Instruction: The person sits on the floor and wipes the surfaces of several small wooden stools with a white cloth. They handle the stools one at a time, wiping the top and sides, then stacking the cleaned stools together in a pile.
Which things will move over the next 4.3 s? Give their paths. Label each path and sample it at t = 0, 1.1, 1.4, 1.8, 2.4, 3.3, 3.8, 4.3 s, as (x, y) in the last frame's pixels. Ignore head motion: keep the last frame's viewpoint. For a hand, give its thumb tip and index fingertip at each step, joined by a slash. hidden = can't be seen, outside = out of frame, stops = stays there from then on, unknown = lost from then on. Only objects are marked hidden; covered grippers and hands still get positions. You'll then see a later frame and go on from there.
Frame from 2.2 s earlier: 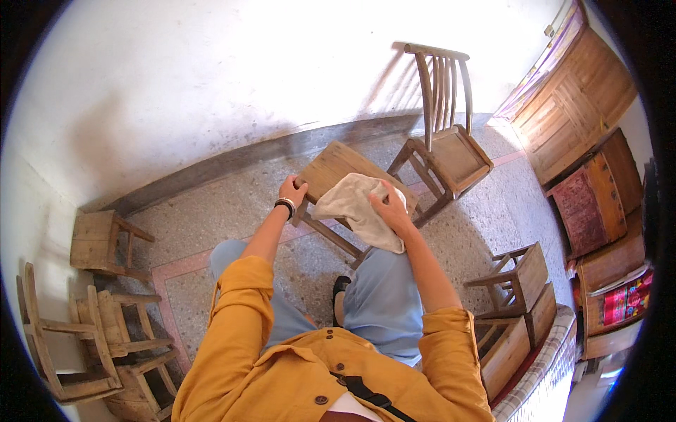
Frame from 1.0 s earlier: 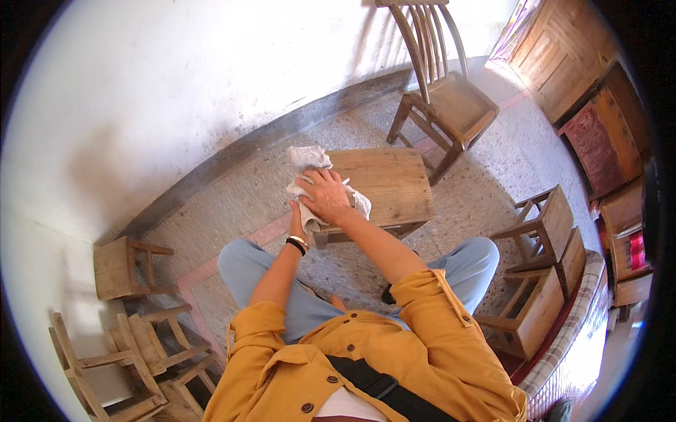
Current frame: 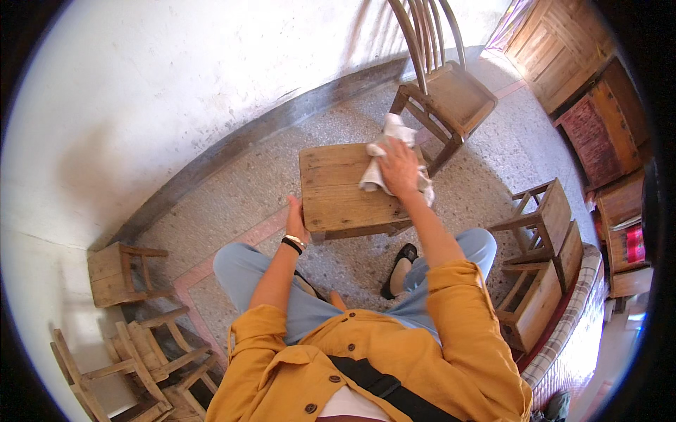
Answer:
white cloth: (393, 158) (331, 196) (384, 156) (341, 200) (411, 184) (343, 198) (415, 175) (353, 162)
left hand: (287, 195)/(313, 193) (299, 195)/(316, 192) (303, 197)/(314, 193) (301, 197)/(317, 193) (308, 197)/(319, 193) (297, 195)/(317, 194) stops
right hand: (381, 159)/(383, 144) (318, 218)/(313, 197) (368, 157)/(371, 142) (330, 226)/(324, 204) (397, 189)/(401, 171) (332, 227)/(325, 203) (401, 179)/(407, 163) (339, 170)/(339, 151)

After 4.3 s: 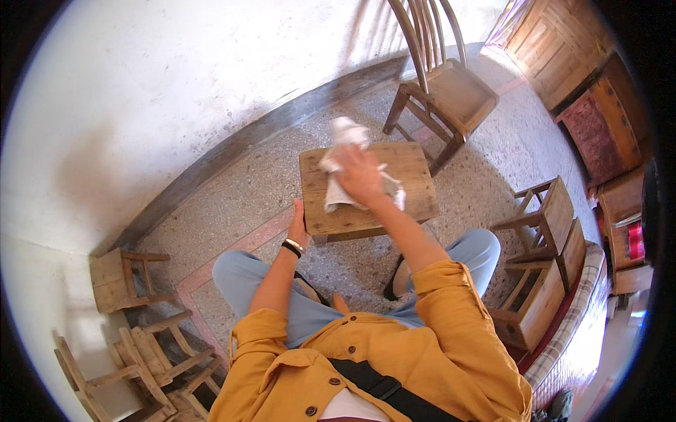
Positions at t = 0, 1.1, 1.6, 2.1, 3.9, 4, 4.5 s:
white cloth: (352, 165) (375, 192) (393, 206) (406, 220) (480, 335) (461, 340) (472, 291)
small brown wooden stool: (367, 190) (147, 216) (81, 271) (86, 281) hidden (85, 281) (85, 281)
small light wooden stool: hidden hidden hidden hidden (537, 307) (521, 298) (470, 237)
left hand: (295, 199)/(315, 196) (123, 213)/(109, 198) (66, 276)/(54, 270) (69, 293)/(54, 277) (247, 219)/(246, 217) (241, 224)/(240, 221) (254, 230)/(253, 223)
right hand: (338, 173)/(337, 154) (380, 176)/(375, 178) (398, 190)/(395, 192) (409, 202)/(407, 204) (513, 331)/(507, 326) (495, 333)/(488, 326) (485, 273)/(473, 264)

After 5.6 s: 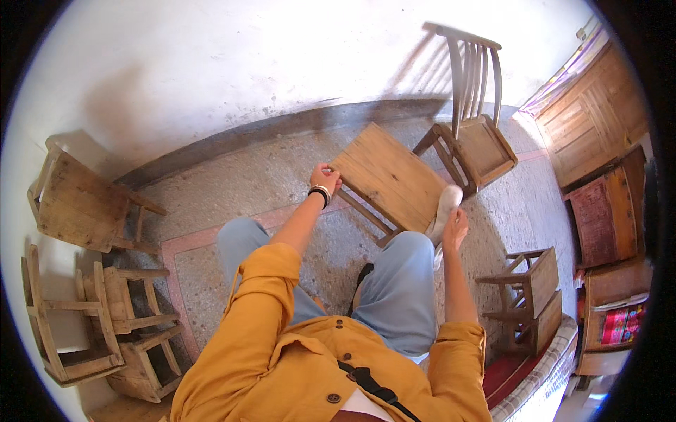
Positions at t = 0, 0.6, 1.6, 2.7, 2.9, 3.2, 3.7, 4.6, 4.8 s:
white cloth: (446, 211) (350, 198) (421, 207) (384, 181) (431, 204) (348, 207) (405, 212) (362, 196) (396, 214)
small light wooden stool: (389, 179) (392, 208) (382, 210) (390, 212) (385, 211) (391, 211) (382, 217) (367, 219) (362, 217)
left hand: (339, 170)/(329, 166) (340, 235)/(334, 224) (334, 206)/(336, 206) (329, 205)/(341, 208) (326, 205)/(339, 206) (329, 205)/(346, 204) (336, 209)/(339, 212) (315, 201)/(312, 196) (312, 202)/(312, 201)
right hand: (453, 210)/(455, 208) (354, 217)/(348, 200) (407, 221)/(410, 206) (376, 196)/(380, 182) (419, 216)/(426, 202) (343, 229)/(345, 209) (395, 230)/(401, 214) (360, 204)/(359, 190) (383, 226)/(388, 209)

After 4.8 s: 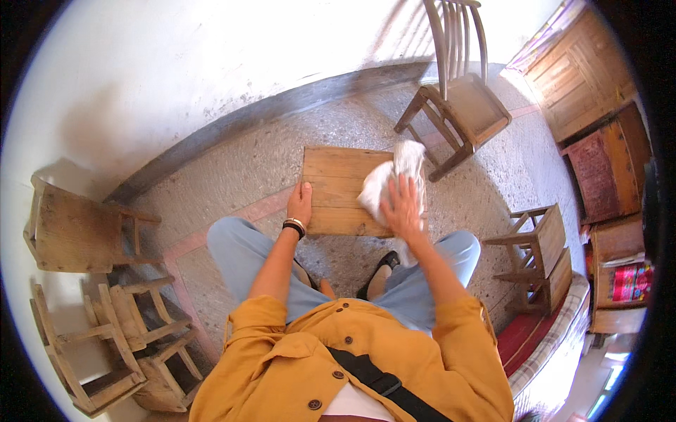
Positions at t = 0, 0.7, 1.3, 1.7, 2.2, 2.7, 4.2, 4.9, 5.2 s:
white cloth: (394, 185) (401, 166) (378, 161) (352, 198) (419, 171) (324, 160) (399, 206) (430, 209) (427, 211)
small light wooden stool: (359, 191) (356, 191) (361, 191) (363, 192) (359, 191) (366, 193) (356, 190) (227, 156) (159, 194)
left hand: (306, 182)/(306, 181) (305, 182)/(308, 183) (295, 182)/(303, 187) (296, 184)/(304, 189) (296, 182)/(304, 189) (296, 183)/(304, 186) (319, 190)/(319, 190) (210, 170)/(212, 174) (151, 225)/(157, 221)
right hand: (382, 198)/(385, 180) (397, 174)/(397, 158) (371, 165)/(372, 150) (345, 226)/(341, 206) (408, 184)/(414, 170) (317, 167)/(315, 151) (403, 235)/(398, 215) (436, 212)/(433, 213) (435, 211)/(430, 211)

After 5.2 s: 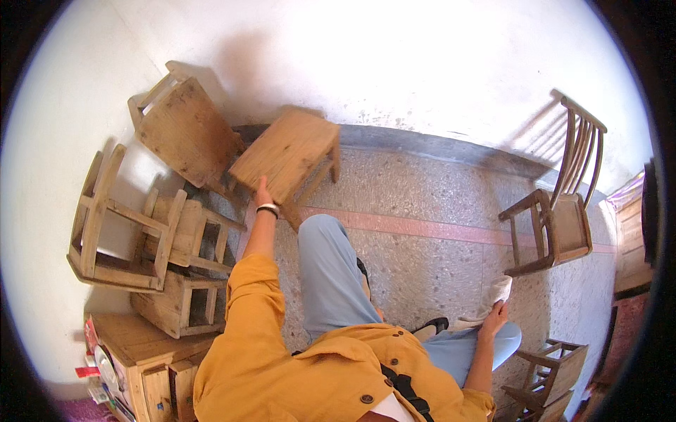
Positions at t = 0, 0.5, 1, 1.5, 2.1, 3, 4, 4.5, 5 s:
white cloth: (494, 298) (495, 297) (518, 365) (530, 370) (529, 374) (499, 299) (447, 219) (472, 245) (490, 250)
small light wooden stool: (287, 156) (269, 149) (279, 154) stops
small dark wooden stool: (560, 370) (560, 370) (560, 370) (565, 363) (556, 364) (486, 241) (477, 230) (476, 228) (458, 242)
left hand: (261, 176)/(266, 176) (244, 174)/(253, 172) (319, 172)/(319, 163) (323, 185)/(323, 190) (335, 206)/(330, 205) (412, 209)/(407, 190) (419, 239)/(420, 229) (433, 217)/(429, 205) (420, 229)/(408, 216)
right hand: (501, 301)/(497, 299) (500, 306)/(497, 300) (524, 377)/(526, 370) (540, 383)/(533, 376) (544, 384)/(544, 380) (514, 285)/(509, 276) (430, 224)/(440, 211) (455, 257)/(474, 240) (472, 256)/(489, 247)

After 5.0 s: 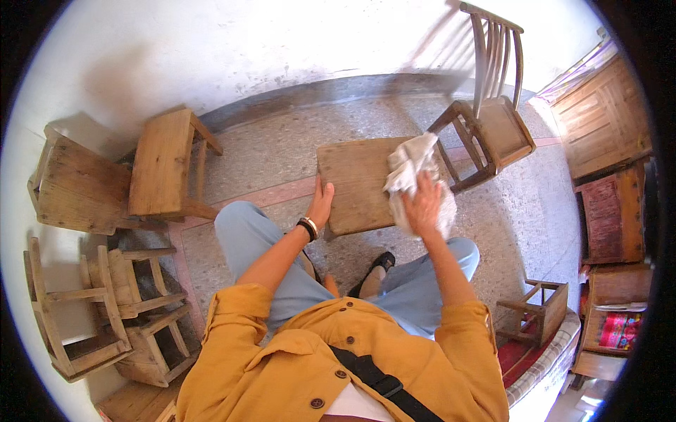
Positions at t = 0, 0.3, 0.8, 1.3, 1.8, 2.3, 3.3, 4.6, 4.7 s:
white cloth: (418, 179) (358, 174) (374, 190) (426, 171) (360, 169) (362, 192) (357, 165) (396, 156) (407, 156)
left hand: (331, 183)/(317, 173) (315, 176)/(321, 174) (317, 178)/(333, 177) (317, 179)/(329, 180) (315, 180)/(327, 179) (313, 178)/(334, 178) (323, 184)/(323, 176) (314, 179)/(329, 180) (317, 179)/(328, 179)
right hand: (401, 191)/(417, 176) (335, 181)/(346, 159) (354, 213)/(368, 193) (406, 164)/(422, 156) (348, 169)/(359, 156) (348, 209)/(356, 187) (328, 171)/(334, 149) (382, 146)/(394, 133) (394, 146)/(408, 135)

